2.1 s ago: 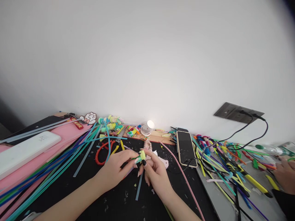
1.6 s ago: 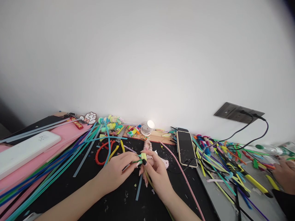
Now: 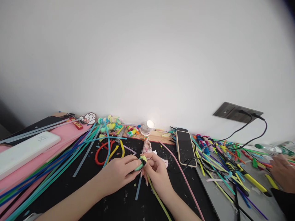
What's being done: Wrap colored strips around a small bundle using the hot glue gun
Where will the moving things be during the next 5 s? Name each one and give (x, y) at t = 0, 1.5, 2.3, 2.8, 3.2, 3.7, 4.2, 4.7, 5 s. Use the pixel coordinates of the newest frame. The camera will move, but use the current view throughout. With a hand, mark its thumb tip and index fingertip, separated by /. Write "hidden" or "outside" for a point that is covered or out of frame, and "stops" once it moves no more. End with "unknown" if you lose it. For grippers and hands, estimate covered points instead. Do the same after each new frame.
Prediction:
teal bundle wrapped with yellow pipe cleaner: (141, 163) (140, 163) (139, 164) (139, 163) (138, 160) (138, 157) (140, 157) stops
left hand: (136, 167)/(141, 168) (135, 166)/(142, 163) (132, 168)/(134, 173) (133, 167)/(135, 172) (137, 164)/(136, 168) (138, 161)/(137, 163) (138, 161)/(137, 152) (138, 160)/(140, 149) (138, 164)/(141, 152)
right hand: (142, 159)/(142, 159) (142, 160)/(140, 158) (143, 161)/(138, 159) (142, 162)/(138, 157) (141, 163)/(137, 156) (141, 164)/(137, 153) (143, 160)/(141, 150) (145, 158)/(142, 151) (143, 158)/(141, 154)

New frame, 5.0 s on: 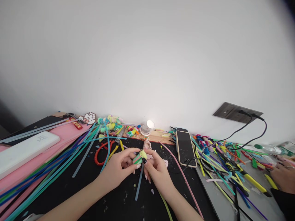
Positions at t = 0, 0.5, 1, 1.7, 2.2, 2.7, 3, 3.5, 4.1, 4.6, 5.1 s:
teal bundle wrapped with yellow pipe cleaner: (141, 157) (141, 157) (139, 154) (138, 152) (138, 153) (138, 155) (138, 156) (136, 155) (136, 153) (136, 151) (136, 150)
left hand: (138, 165)/(141, 153) (139, 160)/(141, 151) (138, 159)/(138, 151) (138, 156)/(138, 149) (139, 156)/(138, 150) (138, 156)/(138, 152) (138, 156)/(139, 154) (133, 154)/(132, 153) (133, 155)/(133, 152) (135, 153)/(136, 152) (134, 151)/(135, 151)
right hand: (143, 158)/(141, 154) (143, 158)/(141, 155) (143, 158)/(144, 160) (142, 159)/(147, 166) (142, 161)/(146, 166) (141, 162)/(145, 166) (142, 163)/(146, 168) (142, 164)/(145, 167) (143, 163)/(145, 166) (144, 160)/(148, 165) (144, 158)/(148, 164)

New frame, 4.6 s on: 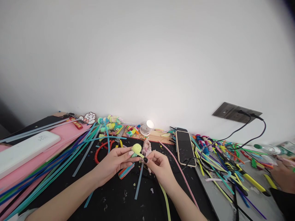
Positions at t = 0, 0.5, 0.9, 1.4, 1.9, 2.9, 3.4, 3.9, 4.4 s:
teal bundle wrapped with yellow pipe cleaner: (136, 150) (136, 149) (136, 150) (136, 149) (135, 150) (134, 154) (135, 162) (135, 164) (131, 147)
left hand: (135, 152)/(136, 151) (134, 150)/(134, 150) (135, 150)/(137, 151) (137, 152)/(139, 149) (136, 150)/(138, 149) (134, 151)/(132, 156) (134, 156)/(133, 162) (135, 157)/(134, 165) unknown
right hand: (143, 158)/(147, 164) (144, 157)/(148, 163) (143, 158)/(147, 164) (143, 160)/(148, 165) (143, 160)/(148, 165) (142, 161)/(146, 165) (141, 162)/(145, 166) (141, 163)/(143, 168) (150, 153)/(145, 161)

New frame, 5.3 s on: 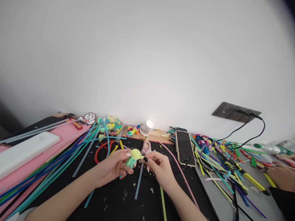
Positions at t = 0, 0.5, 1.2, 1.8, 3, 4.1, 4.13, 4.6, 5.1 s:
teal bundle wrapped with yellow pipe cleaner: (134, 157) (136, 163) (138, 156) (137, 156) (138, 154) (137, 154) (137, 154) (136, 155) (136, 157)
left hand: (134, 152)/(135, 155) (137, 157)/(138, 163) (137, 154)/(137, 155) (137, 153)/(136, 153) (132, 158)/(136, 152) (133, 158)/(136, 152) (133, 158)/(136, 152) (132, 157)/(136, 153) (135, 159)/(138, 158)
right hand: (144, 158)/(144, 162) (140, 161)/(141, 168) (144, 161)/(141, 159) (141, 160)/(142, 163) (141, 160)/(141, 163) (140, 161)/(141, 164) (140, 161)/(141, 165) (142, 160)/(140, 165) (143, 163)/(137, 161)

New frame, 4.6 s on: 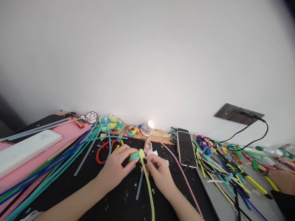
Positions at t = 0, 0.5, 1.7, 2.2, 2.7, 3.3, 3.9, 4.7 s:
teal bundle wrapped with yellow pipe cleaner: (138, 155) (138, 157) (141, 164) (138, 158) (132, 146) stops
pink hot glue gun: (148, 149) (148, 149) (148, 149) (148, 149) (148, 154) (149, 158) stops
left hand: (134, 157)/(138, 153) (137, 160)/(140, 159) (138, 164)/(144, 166) (137, 158)/(138, 158) (131, 146)/(130, 145) (129, 147)/(129, 146) (129, 149)/(131, 147) (129, 146)/(129, 145)
right hand: (144, 160)/(142, 165) (145, 164)/(139, 162) (148, 158)/(147, 164) (156, 155)/(151, 149) (156, 164)/(154, 151) (148, 162)/(147, 162) stops

